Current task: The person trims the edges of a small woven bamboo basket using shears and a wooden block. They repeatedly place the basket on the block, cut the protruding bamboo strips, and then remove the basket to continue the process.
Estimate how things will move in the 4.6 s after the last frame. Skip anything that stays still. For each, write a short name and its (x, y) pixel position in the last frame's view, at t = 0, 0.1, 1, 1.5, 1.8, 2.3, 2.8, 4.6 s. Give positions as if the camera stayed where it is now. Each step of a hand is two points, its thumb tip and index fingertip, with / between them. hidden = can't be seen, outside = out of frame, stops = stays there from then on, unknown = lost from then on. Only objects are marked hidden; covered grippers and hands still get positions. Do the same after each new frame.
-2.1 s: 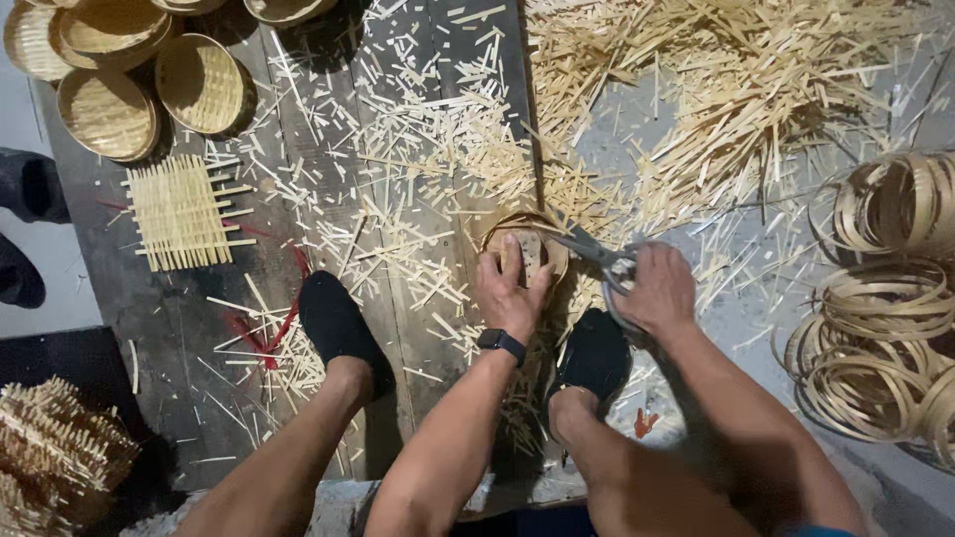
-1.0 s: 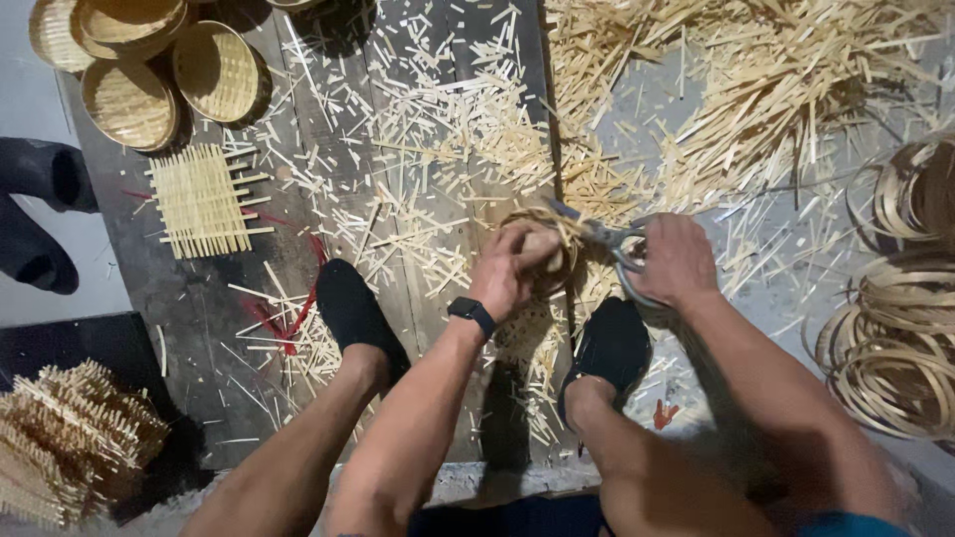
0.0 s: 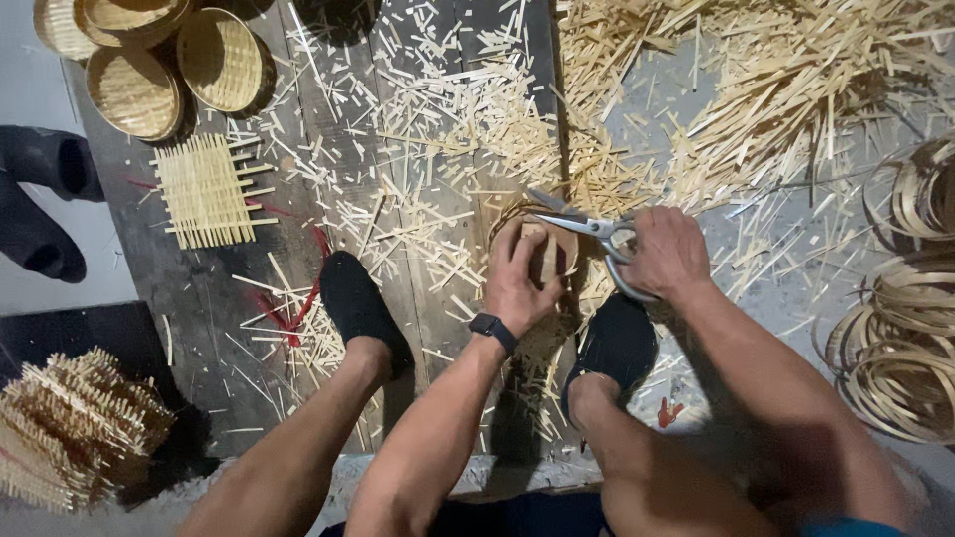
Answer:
large metal shears: (601, 230) (613, 230) (620, 227) (667, 207) (702, 201) stops
small woven bamboo basket: (533, 249) (525, 243) (532, 241) (536, 238) (542, 263) (543, 270) (539, 265) (312, 110)
round wooden block with handle: (536, 249) (527, 243) (533, 241) (537, 243) (541, 272) (541, 266) (540, 264) (619, 287)
left hand: (549, 270)/(537, 229) (542, 272)/(530, 230) (526, 276)/(551, 248) (525, 249)/(528, 208) (533, 228)/(530, 216) (503, 245)/(515, 246) (508, 282)/(512, 274) (255, 149)/(302, 130)
right hand: (627, 255)/(647, 231) (638, 256)/(654, 238) (641, 247)/(658, 226) (667, 232)/(689, 221) (619, 256)/(627, 236) (583, 263)/(579, 269) (580, 268)/(579, 272) (646, 286)/(623, 276)

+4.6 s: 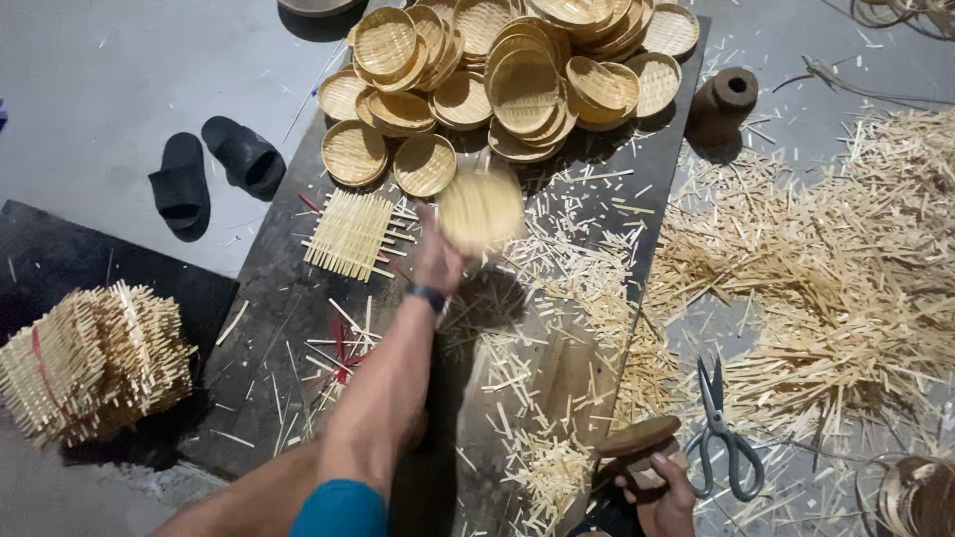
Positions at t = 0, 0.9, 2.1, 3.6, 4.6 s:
round wooden block with handle: (639, 445) (604, 441) (535, 381) hidden hidden
square woven bamboo mat: (352, 233) (361, 234) (601, 407) (570, 367) (603, 409)
red tie strip: (397, 268) (397, 268) (409, 239) (906, 307) (906, 307)
left hand: (436, 213)/(460, 217) (361, 264)/(347, 281) (471, 274)/(466, 273) (527, 372)/(519, 357) (486, 316)/(466, 296)
right hand: (658, 456)/(638, 441) (612, 487)/(625, 431) (637, 446)/(628, 433) (588, 398)/(602, 398) outside

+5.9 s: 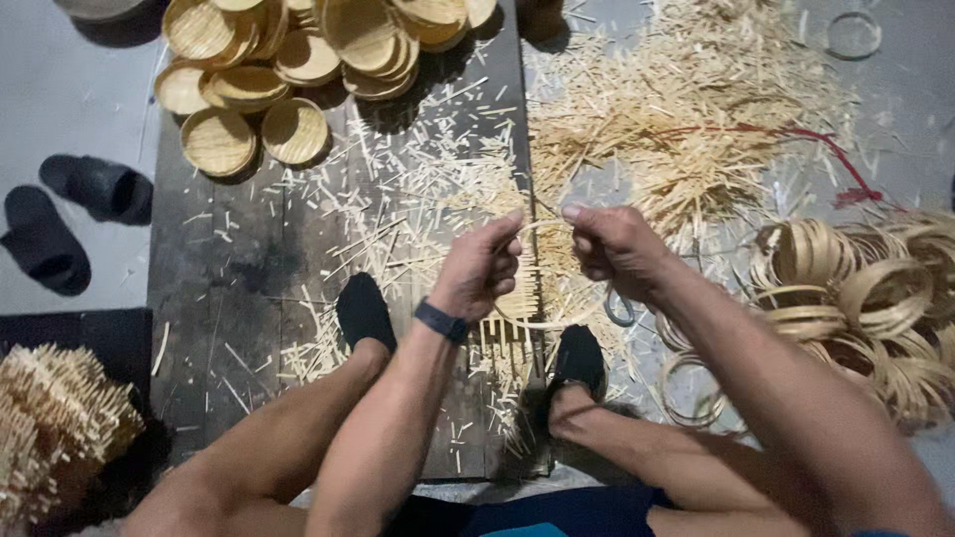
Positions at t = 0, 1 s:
curled bamboo rim strip: (546, 216) (527, 244)
left hand: (514, 217)/(514, 235) (508, 242)/(522, 237)
right hand: (571, 210)/(597, 236) (535, 250)/(548, 229)

